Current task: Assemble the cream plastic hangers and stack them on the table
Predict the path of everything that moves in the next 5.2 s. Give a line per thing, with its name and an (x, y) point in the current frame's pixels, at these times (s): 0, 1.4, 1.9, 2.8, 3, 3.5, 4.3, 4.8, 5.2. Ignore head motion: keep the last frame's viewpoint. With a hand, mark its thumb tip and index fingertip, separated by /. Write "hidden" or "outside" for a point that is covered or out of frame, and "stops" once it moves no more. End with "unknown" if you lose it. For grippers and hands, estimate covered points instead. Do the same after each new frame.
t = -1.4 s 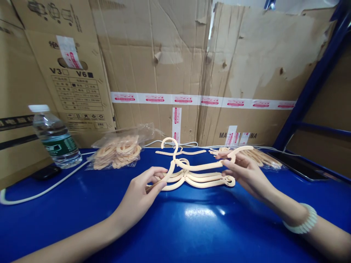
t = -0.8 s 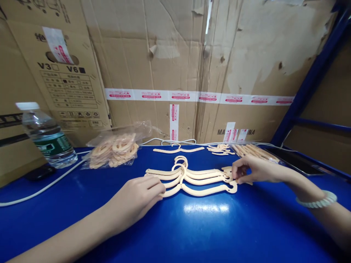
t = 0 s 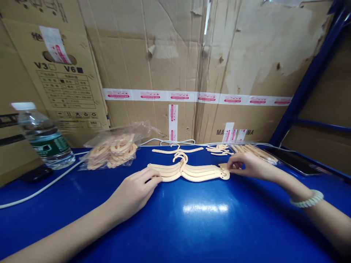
left hand: (156, 183)/(163, 182) (156, 182)/(164, 172) (154, 178)/(161, 173) (149, 174)/(152, 178) (147, 172)/(151, 179) (149, 170)/(155, 172) (157, 161)/(158, 164) (172, 150)/(171, 147) (170, 152)/(170, 146)
right hand: (229, 170)/(229, 172) (230, 154)/(229, 155) (230, 154)/(229, 156) (227, 157)/(226, 159) (226, 158)/(225, 160) (225, 158)/(224, 160) (231, 150)/(228, 151) (226, 152)/(231, 152) (230, 151)/(233, 149)

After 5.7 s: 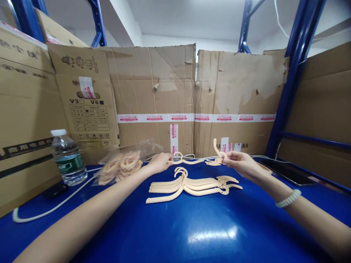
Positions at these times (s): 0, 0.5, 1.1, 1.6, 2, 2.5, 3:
cream plastic hanger: (182, 161) (180, 169) (179, 181) (181, 184) (180, 175) (180, 176) (183, 193)
cream hooked hanger end piece: (219, 151) (228, 166) (220, 172) (220, 171) (223, 170) (229, 162) (231, 193)
left hand: (175, 162)/(174, 159) (168, 185)/(172, 182) (168, 194)/(174, 190) (168, 195)/(173, 192) (169, 195)/(173, 190) (166, 192)/(169, 190) (163, 203)/(163, 209)
right hand: (222, 160)/(223, 160) (218, 176)/(220, 174) (215, 180)/(217, 182) (213, 183)/(219, 183) (213, 180)/(219, 181) (228, 163)/(227, 165) (230, 192)/(234, 191)

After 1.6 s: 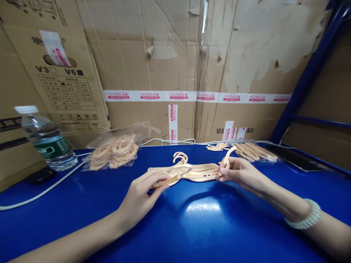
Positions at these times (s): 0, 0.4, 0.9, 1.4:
cream plastic hanger: (182, 174) (181, 163) (180, 164) (183, 182)
cream hooked hanger end piece: (227, 158) (231, 157) (239, 147) (235, 180)
left hand: (166, 183)/(172, 180) (166, 183)/(172, 178) (163, 180)/(167, 177) (161, 191)/(161, 197)
right hand: (219, 171)/(224, 170) (218, 168)/(224, 168) (238, 148)/(236, 150) (235, 179)/(238, 178)

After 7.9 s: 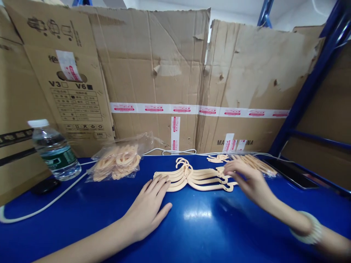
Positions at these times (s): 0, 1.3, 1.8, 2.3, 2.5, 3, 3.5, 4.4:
cream plastic hanger: (187, 178) (187, 178) (187, 178) (187, 175) (186, 171) (184, 168) stops
cream plastic hanger: (187, 182) (187, 182) (187, 182) (187, 180) (186, 176) (185, 172) (186, 173) (204, 179)
stack of cream plastic hangers: (187, 172) (187, 172) (187, 172) (187, 168) (186, 164) stops
cream hooked hanger end piece: (233, 185) (233, 185) (233, 185) (228, 175) (228, 176) (226, 171) (226, 173) hidden
cream hooked hanger end piece: hidden hidden (170, 197) (158, 186) (155, 181) (147, 180) (146, 181) (148, 181)
left hand: (169, 203)/(172, 182) (169, 216)/(185, 204) (181, 199)/(180, 202) (165, 179)/(164, 186) (161, 175)/(158, 180) (162, 182)/(156, 179) (161, 181)/(158, 183) (163, 181)/(159, 186)
right hand: (233, 175)/(226, 172) (219, 154)/(218, 156) (176, 197)/(178, 201) (195, 203)/(184, 179) (192, 198)/(183, 175) (198, 174)/(202, 177) (202, 178)/(199, 179) (211, 179)/(207, 180)

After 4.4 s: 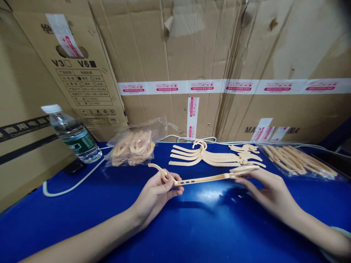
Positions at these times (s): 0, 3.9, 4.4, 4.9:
cream plastic hanger: (229, 175) (220, 201) stops
cream hooked hanger end piece: (162, 172) (156, 220) stops
right hand: (239, 179)/(235, 178) (248, 169)/(245, 173) (261, 153)/(258, 156) (255, 162)/(258, 167)

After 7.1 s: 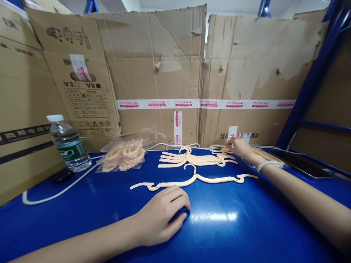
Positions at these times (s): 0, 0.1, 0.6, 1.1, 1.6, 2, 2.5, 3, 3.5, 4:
cream plastic hanger: (187, 161) (187, 161) (187, 161) (187, 161) (188, 160) (190, 156) (204, 164) (204, 171) (197, 177) (196, 178)
cream hooked hanger end piece: (226, 147) (221, 141) (173, 186) (169, 183) (154, 170) (140, 159) (144, 168) (148, 171) (142, 173) (144, 170)
left hand: (183, 214)/(191, 215) (183, 213)/(192, 213) (191, 194)/(188, 192) (187, 188)/(179, 192) (174, 175)/(169, 179) (161, 163)/(156, 165) (159, 171)/(157, 176) (163, 176)/(158, 183) (160, 180)/(152, 186) (163, 182)/(156, 183)
right hand: (228, 146)/(227, 148) (227, 143)/(225, 146) (188, 193)/(194, 192) (200, 173)/(204, 177) (207, 164)/(206, 164) (212, 157)/(211, 157) (220, 171)/(220, 173) (219, 176)/(219, 178) (218, 181)/(218, 183) (217, 182)/(217, 187)

